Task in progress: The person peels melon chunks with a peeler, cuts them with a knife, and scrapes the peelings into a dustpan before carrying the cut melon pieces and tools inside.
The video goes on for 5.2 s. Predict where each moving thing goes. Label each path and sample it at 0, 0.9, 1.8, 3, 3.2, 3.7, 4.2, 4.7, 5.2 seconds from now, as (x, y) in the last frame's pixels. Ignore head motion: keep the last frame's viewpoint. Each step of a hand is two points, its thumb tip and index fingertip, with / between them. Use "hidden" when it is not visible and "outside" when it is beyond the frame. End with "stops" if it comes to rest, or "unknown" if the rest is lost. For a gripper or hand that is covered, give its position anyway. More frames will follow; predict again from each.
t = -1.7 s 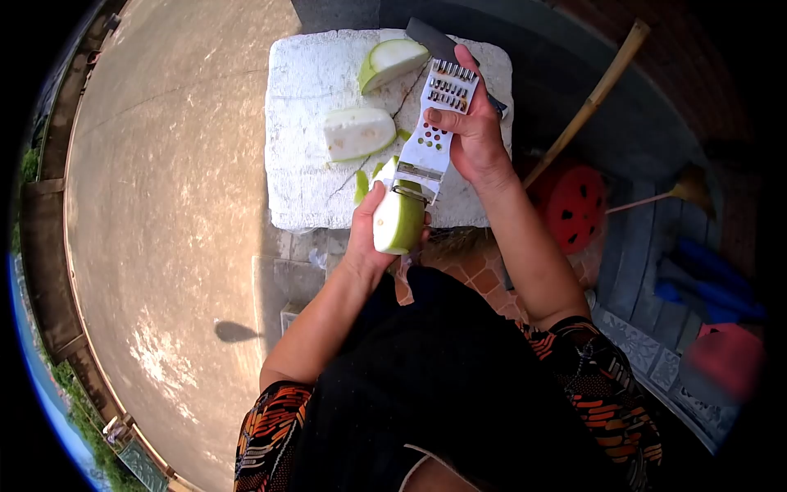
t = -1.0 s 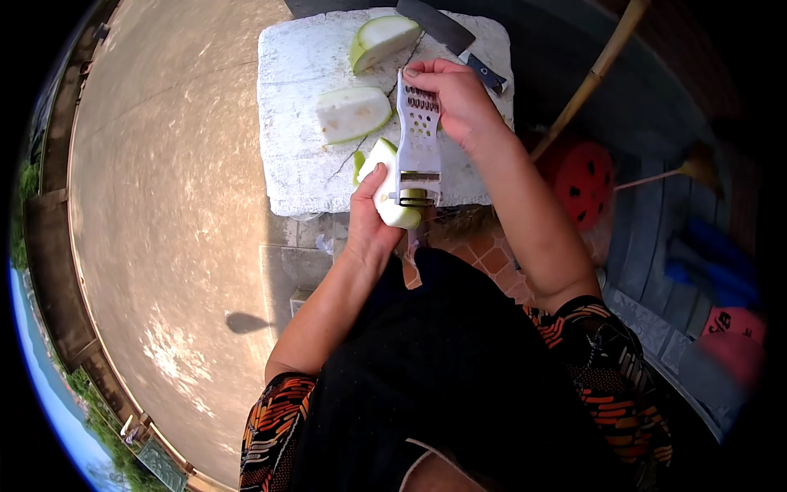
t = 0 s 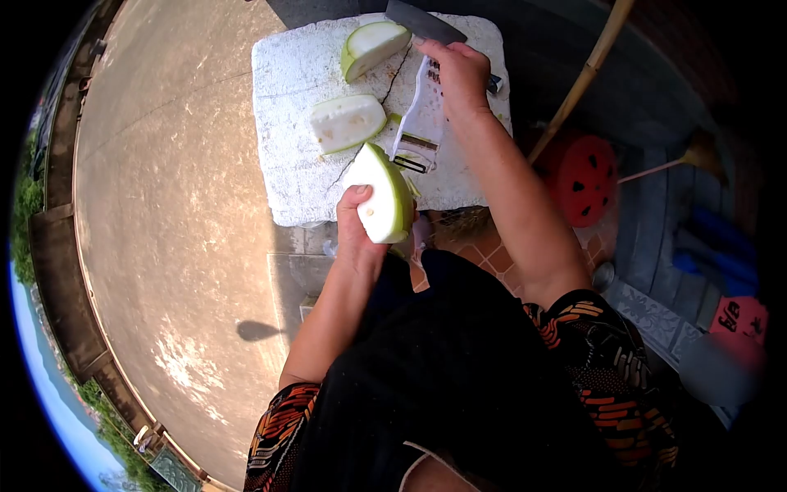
white plastic peeler-grater: (421, 119) (422, 96) (414, 135) (411, 117) (414, 135) (427, 149) (418, 109) (413, 121) (420, 119)
large green melon chunk: (381, 194) (409, 226) (397, 175) (378, 162) (394, 172) (398, 187) (388, 170) (390, 198) (405, 195)
left hand: (364, 190)/(390, 167) (386, 210)/(434, 180) (370, 157)/(406, 144) (352, 158)/(378, 139) (368, 153)/(401, 145) (391, 191)/(405, 158) (372, 166)/(395, 149) (374, 199)/(415, 170) (383, 187)/(439, 169)
right hand: (419, 40)/(433, 60) (414, 33)/(434, 46) (400, 58)/(413, 80) (404, 45)/(417, 66) (378, 83)/(408, 73) (403, 103)/(416, 94) (407, 54)/(422, 53) (389, 76)/(402, 74) (394, 70)/(409, 69)

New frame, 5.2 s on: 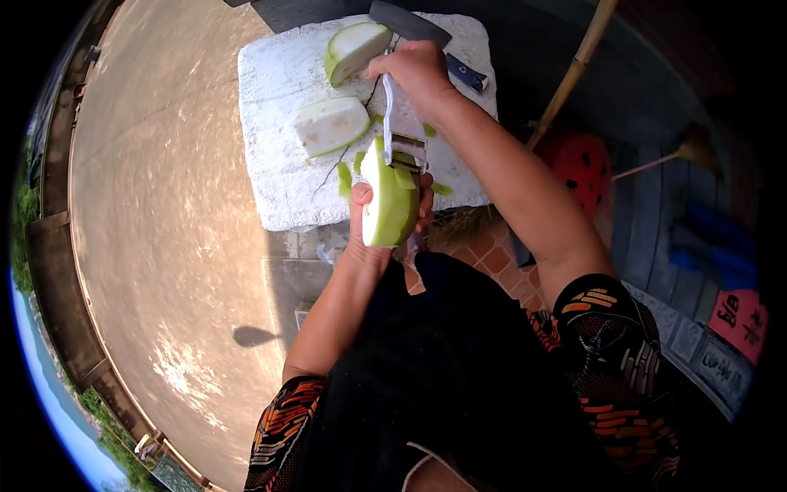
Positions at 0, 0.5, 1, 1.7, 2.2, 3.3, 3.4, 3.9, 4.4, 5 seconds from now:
white plastic peeler-grater: (403, 119) (397, 114) (387, 121) (406, 109) (392, 123) (392, 138) (392, 140) (393, 140) (411, 117) (408, 94)
large green melon chunk: (387, 197) (388, 207) (374, 212) (356, 229) (373, 200) (371, 184) (371, 185) (372, 180) (388, 202) (399, 199)
left hand: (364, 189)/(422, 170) (366, 199)/(424, 185) (355, 211)/(400, 184) (321, 229)/(375, 181) (322, 170)/(388, 158) (346, 162)/(379, 144) (346, 165)/(377, 145) (346, 155)/(373, 136) (366, 183)/(401, 172) (368, 177)/(421, 162)
right hand: (375, 71)/(391, 70) (362, 67)/(370, 63) (357, 77)/(372, 75) (397, 55)/(410, 59) (364, 71)/(374, 70) (361, 91)/(375, 89) (360, 93)/(374, 91) (360, 93)/(376, 89) (384, 67)/(400, 68) (379, 47)/(405, 38)

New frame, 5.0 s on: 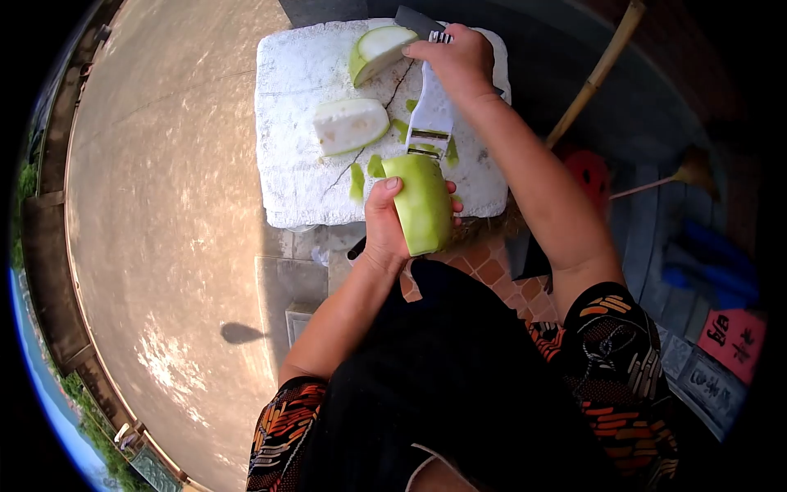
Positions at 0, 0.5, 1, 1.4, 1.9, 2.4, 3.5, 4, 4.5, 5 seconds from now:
white plastic peeler-grater: (432, 102) (424, 138) (416, 143) (409, 131) (427, 94) (434, 92) (421, 109) (404, 139) (402, 124) (405, 106)
large green melon chunk: (418, 204) (407, 192) (396, 183) (393, 183) (407, 176) (428, 223) (385, 198) (390, 209) (387, 205) (373, 212)
green melon wedge: (380, 53) (380, 53) (380, 53) (380, 53) (389, 57) (418, 92) stops
left hand: (391, 180)/(440, 170) (375, 161)/(424, 153) (370, 161)/(404, 138) (365, 161)/(402, 136) (373, 148)/(429, 142) (400, 206)/(448, 181) (350, 174)/(387, 162) (395, 218)/(401, 170) (388, 218)/(396, 160) (376, 240)/(365, 167)
right hand: (409, 52)/(433, 46) (384, 86)/(404, 84) (378, 95)/(396, 95) (366, 88)/(387, 87) (393, 41)/(417, 48) (412, 47)/(434, 49) (403, 54)/(423, 63) (360, 94)/(394, 96) (358, 76)/(390, 74) (376, 58)/(403, 63)

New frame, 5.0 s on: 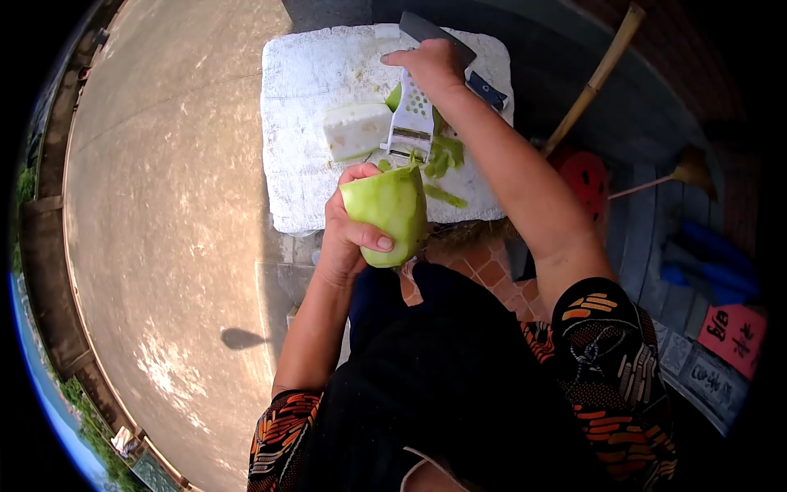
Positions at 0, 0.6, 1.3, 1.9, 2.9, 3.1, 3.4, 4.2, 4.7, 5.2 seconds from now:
white plastic peeler-grater: (413, 111) (415, 107) (418, 118) (408, 138) (415, 133) (415, 137) (409, 128) (422, 96) (413, 108) (411, 133)
large green melon chunk: (387, 215) (385, 214) (376, 188) (375, 186) (380, 181) (374, 183) (365, 174) (346, 160) (364, 184) (378, 189)
left hand: (392, 243)/(379, 172) (395, 245)/(373, 175) (371, 193)/(372, 158) (389, 209)/(355, 150) (374, 175)/(374, 151) (371, 183)/(366, 152) (357, 188)/(352, 143) (332, 169)/(332, 131) (352, 207)/(356, 148) (361, 192)/(378, 155)
right hand: (385, 63)/(410, 69) (384, 60)/(409, 66) (384, 59)/(415, 71) (366, 82)/(402, 92) (374, 77)/(407, 82) (372, 84)/(408, 91) (367, 80)/(400, 81) (408, 41)/(426, 51) (376, 59)/(404, 68) (366, 78)/(401, 88)

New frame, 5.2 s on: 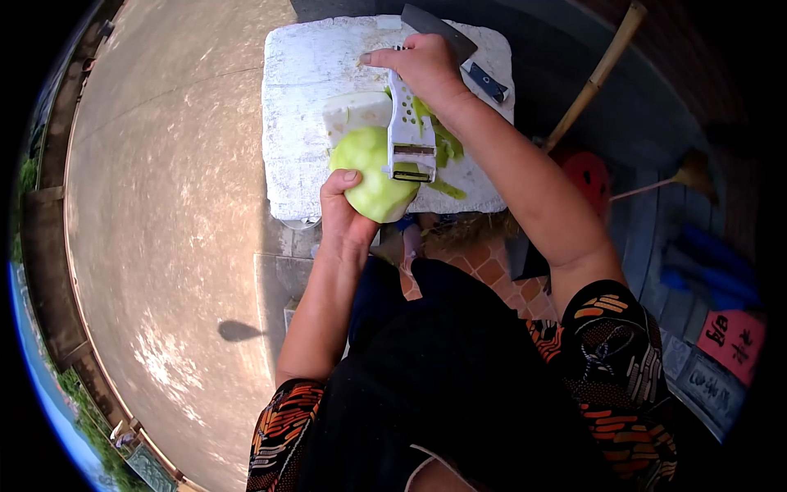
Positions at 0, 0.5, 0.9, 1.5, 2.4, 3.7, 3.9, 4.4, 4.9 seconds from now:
white plastic peeler-grater: (409, 119) (408, 132) (415, 139) (409, 66) (402, 101) (398, 116) (407, 85) (380, 112) (423, 50)
large green melon chunk: (374, 173) (376, 180) (383, 185) (376, 165) (395, 174) (379, 204) (376, 216) (371, 181) (303, 113)
left hand: (356, 175)/(376, 140) (362, 182)/(373, 147) (360, 200)/(385, 152) (350, 172)/(372, 137) (384, 181)/(402, 148) (343, 222)/(382, 172) (339, 229)/(384, 169) (341, 195)/(375, 147) (283, 113)/(300, 87)
right hand: (366, 64)/(400, 75) (360, 74)/(397, 80) (358, 92)/(396, 91) (389, 10)/(420, 15) (346, 61)/(379, 49) (345, 72)/(376, 70) (372, 36)/(402, 37) (325, 59)/(362, 55) outside/(439, 1)

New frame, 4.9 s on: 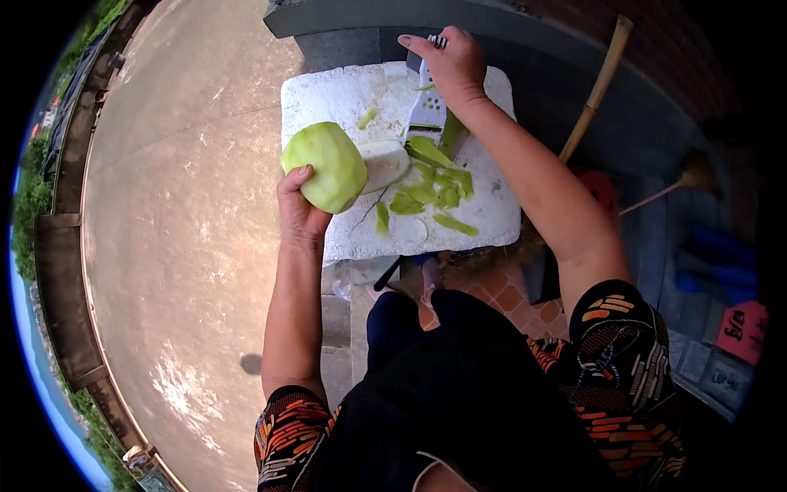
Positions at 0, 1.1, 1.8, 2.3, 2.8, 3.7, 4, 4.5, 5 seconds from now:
white plastic peeler-grater: (428, 101) (454, 104) (477, 150) (429, 178) (415, 184) (405, 194) (404, 198) (414, 176) (412, 140)
large green melon chunk: (325, 166) (366, 97) stops
flat green melon chunk: (384, 164) (384, 164) (386, 150) (397, 180) (407, 218) (416, 244) (414, 247) (412, 244) (393, 203)
left hand: (307, 169)/(320, 141) (407, 148)/(410, 141) (384, 176)/(370, 139) (353, 178)/(390, 142) (370, 197)/(411, 189) (391, 217)/(425, 206) (389, 217)/(422, 203) (394, 249)/(431, 221) (354, 185)/(403, 172)
right hand: (401, 41)/(439, 50) (468, 45)/(488, 69) (499, 92)/(507, 112) (428, 102)/(430, 113) (372, 114)/(400, 129) (351, 145)/(389, 148) (348, 150)/(384, 154) (365, 130)/(395, 135) (379, 77)/(412, 94)

